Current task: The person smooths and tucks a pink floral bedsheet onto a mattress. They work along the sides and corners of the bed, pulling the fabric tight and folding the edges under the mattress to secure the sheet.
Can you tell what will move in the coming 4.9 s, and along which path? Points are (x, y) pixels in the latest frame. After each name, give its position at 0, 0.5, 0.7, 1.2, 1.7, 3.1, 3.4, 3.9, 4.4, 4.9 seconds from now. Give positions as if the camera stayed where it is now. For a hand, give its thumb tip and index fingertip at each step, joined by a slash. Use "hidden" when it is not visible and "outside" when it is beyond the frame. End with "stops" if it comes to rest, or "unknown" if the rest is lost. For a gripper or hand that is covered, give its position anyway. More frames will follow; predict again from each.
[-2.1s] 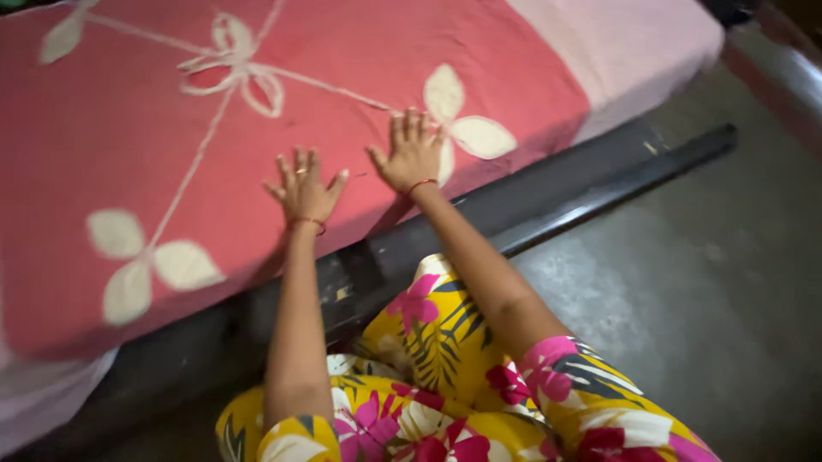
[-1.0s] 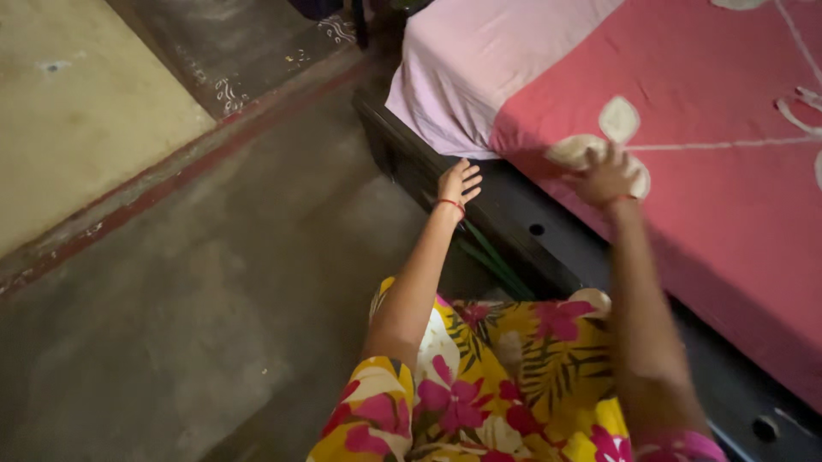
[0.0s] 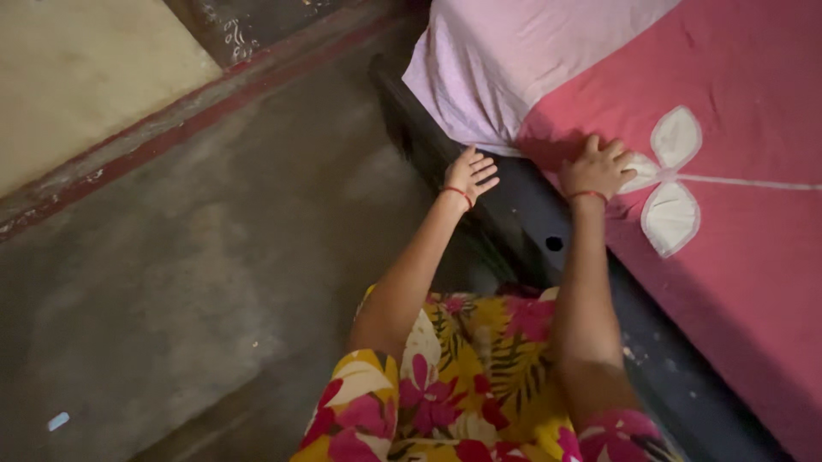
pink floral bedsheet: (681, 148) (691, 150) (690, 150) (691, 150) (702, 147) outside outside outside outside (820, 247)
left hand: (471, 144)/(483, 152) (484, 125)/(497, 144) (479, 116)/(508, 126) (474, 107)/(502, 125) (460, 99)/(503, 111) (665, 222)/(676, 174) (658, 221)/(669, 174) (624, 213)/(628, 170) (612, 213)/(615, 168) (621, 229)/(622, 183)
right hand: (564, 163)/(594, 142) (573, 146)/(591, 145) (569, 156)/(593, 140) (565, 151)/(591, 135) (565, 147)/(593, 133) (713, 230)/(765, 242) (709, 229)/(768, 243) (738, 292)/(804, 302) (738, 312)/(799, 324) (738, 325)/(795, 337)

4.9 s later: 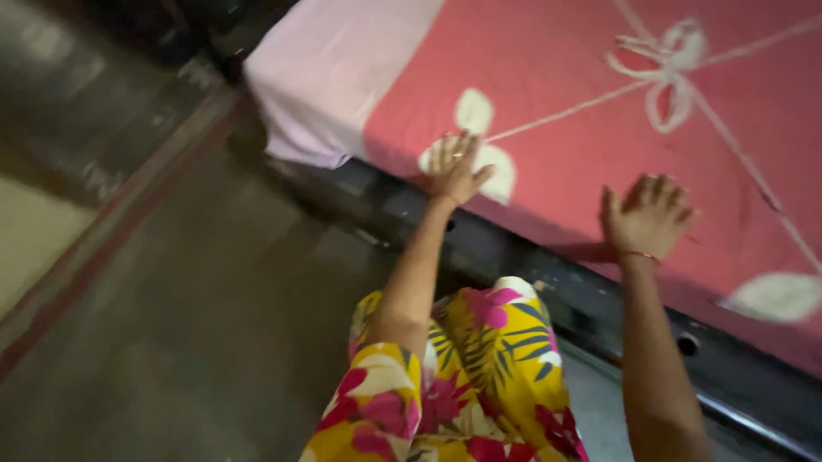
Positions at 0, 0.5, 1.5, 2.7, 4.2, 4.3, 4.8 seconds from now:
pink floral bedsheet: (616, 103) (523, 95) (528, 92) (484, 60) (504, 33) (497, 39) (542, 49)
left hand: (493, 170)/(474, 135) (496, 168)/(472, 126) (376, 212)/(355, 184) (374, 77)/(359, 58) (381, 79)/(364, 59) (386, 78)/(368, 56) (351, 78)/(353, 52)
right hand: (607, 190)/(650, 174) (605, 175)/(650, 156) unknown

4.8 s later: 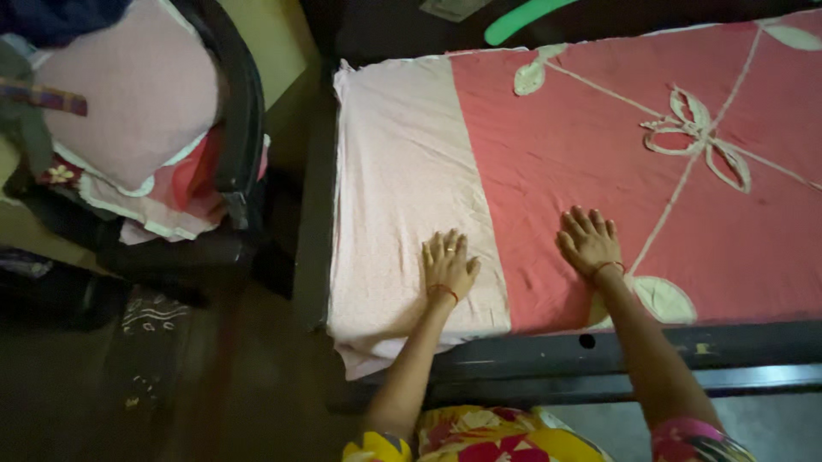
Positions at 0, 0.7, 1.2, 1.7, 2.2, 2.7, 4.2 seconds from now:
pink floral bedsheet: (629, 173) (690, 155) (689, 154) (647, 160) (606, 128) (546, 155) (539, 185)
black pull-out bed frame section: (604, 366) (604, 366) (604, 366) (604, 366) (604, 366) (594, 289) (562, 318)
left hand: (478, 259)/(462, 235) (470, 254)/(457, 232) (473, 251)/(461, 229) (470, 239)/(457, 217) (468, 237)/(460, 228) (434, 308)/(424, 315) (351, 290)/(384, 271)
right hand: (561, 237)/(566, 213) (560, 232)/(568, 207) (562, 230)/(573, 205) (549, 223)/(570, 197) (494, 274)/(509, 256) (490, 289)/(507, 296) (487, 278)/(482, 262)

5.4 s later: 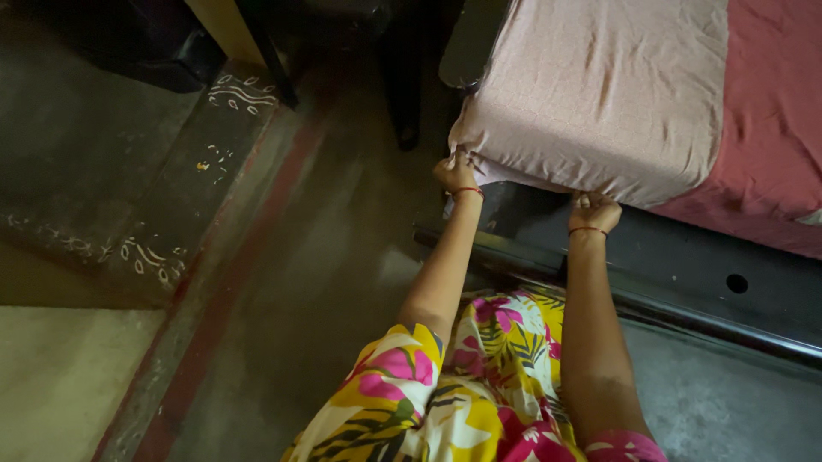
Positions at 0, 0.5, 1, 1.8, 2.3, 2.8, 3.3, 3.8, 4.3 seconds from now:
pink floral bedsheet: (668, 109) (673, 103) (678, 104) (688, 105) (688, 111) (686, 115) (687, 108) (684, 89) (679, 104)
left hand: (461, 138)/(456, 150) (463, 141)/(456, 136) (454, 136)/(461, 137) (453, 138)/(454, 146) (461, 138)/(459, 136) (454, 138)/(460, 137) (425, 123)/(466, 113) (448, 117)/(458, 113) (450, 127)/(453, 127)
right hand: (595, 193)/(616, 176) (590, 193)/(610, 176) (594, 193)/(612, 169) (590, 181)/(594, 169) (578, 188)/(587, 171) (579, 191)/(602, 174) (592, 191)/(596, 167) (590, 175)/(590, 157) (585, 178)/(584, 180)

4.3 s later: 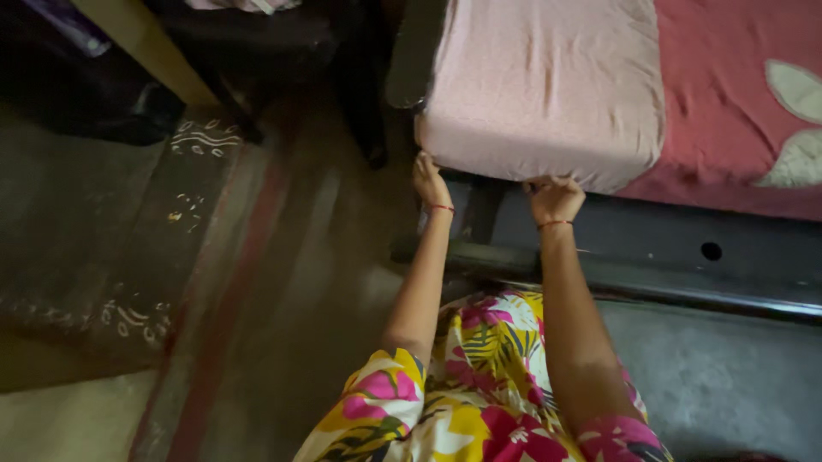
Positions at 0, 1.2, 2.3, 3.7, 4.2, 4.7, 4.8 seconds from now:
pink floral bedsheet: (636, 96) (615, 113) (685, 114) (645, 159) (606, 159) (585, 166) (594, 165)
black pull-out bed frame section: (629, 254) (629, 254) (629, 254) (692, 282) (672, 273) (653, 260) (654, 257)
left hand: (421, 151)/(425, 149) (407, 160)/(424, 152) (411, 181)/(430, 179) (639, 243)/(661, 217) (623, 219)/(655, 202) (632, 218)/(660, 203) (634, 223)/(664, 206)
right hand: (559, 180)/(559, 182) (555, 190)/(554, 177) (543, 185)/(539, 181) (603, 251)/(605, 242) (605, 272)/(601, 261) (601, 278)/(590, 258) (601, 269)/(591, 244)

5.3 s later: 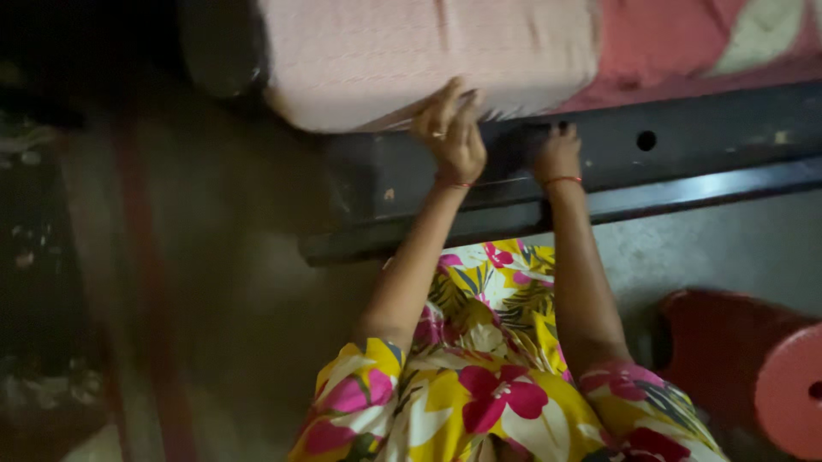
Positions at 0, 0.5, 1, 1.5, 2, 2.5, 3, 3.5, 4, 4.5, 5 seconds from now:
pink floral bedsheet: (539, 51) (548, 17) outside outside outside outside outside outside outside outside outside
black pull-out bed frame section: (616, 167) (733, 175) outside outside outside outside outside outside (774, 181) outside outside
left hand: (471, 113)/(482, 96) (471, 113)/(479, 90) (468, 101)/(473, 81) (467, 96)/(471, 76) (475, 91)/(480, 71) (442, 54)/(428, 19) outside (415, 10)/outside (401, 13)/outside (381, 13)/outside (379, 15)/outside
right hand: (535, 152)/(543, 139) (562, 158)/(578, 152) (589, 146)/(599, 137) (596, 121)/(596, 117) (613, 122)/(642, 101) (552, 102)/(597, 43) (551, 109)/(611, 53) (545, 117)/(584, 54) (611, 178)/(647, 164) (610, 158)/(630, 153) (594, 132)/(664, 121)

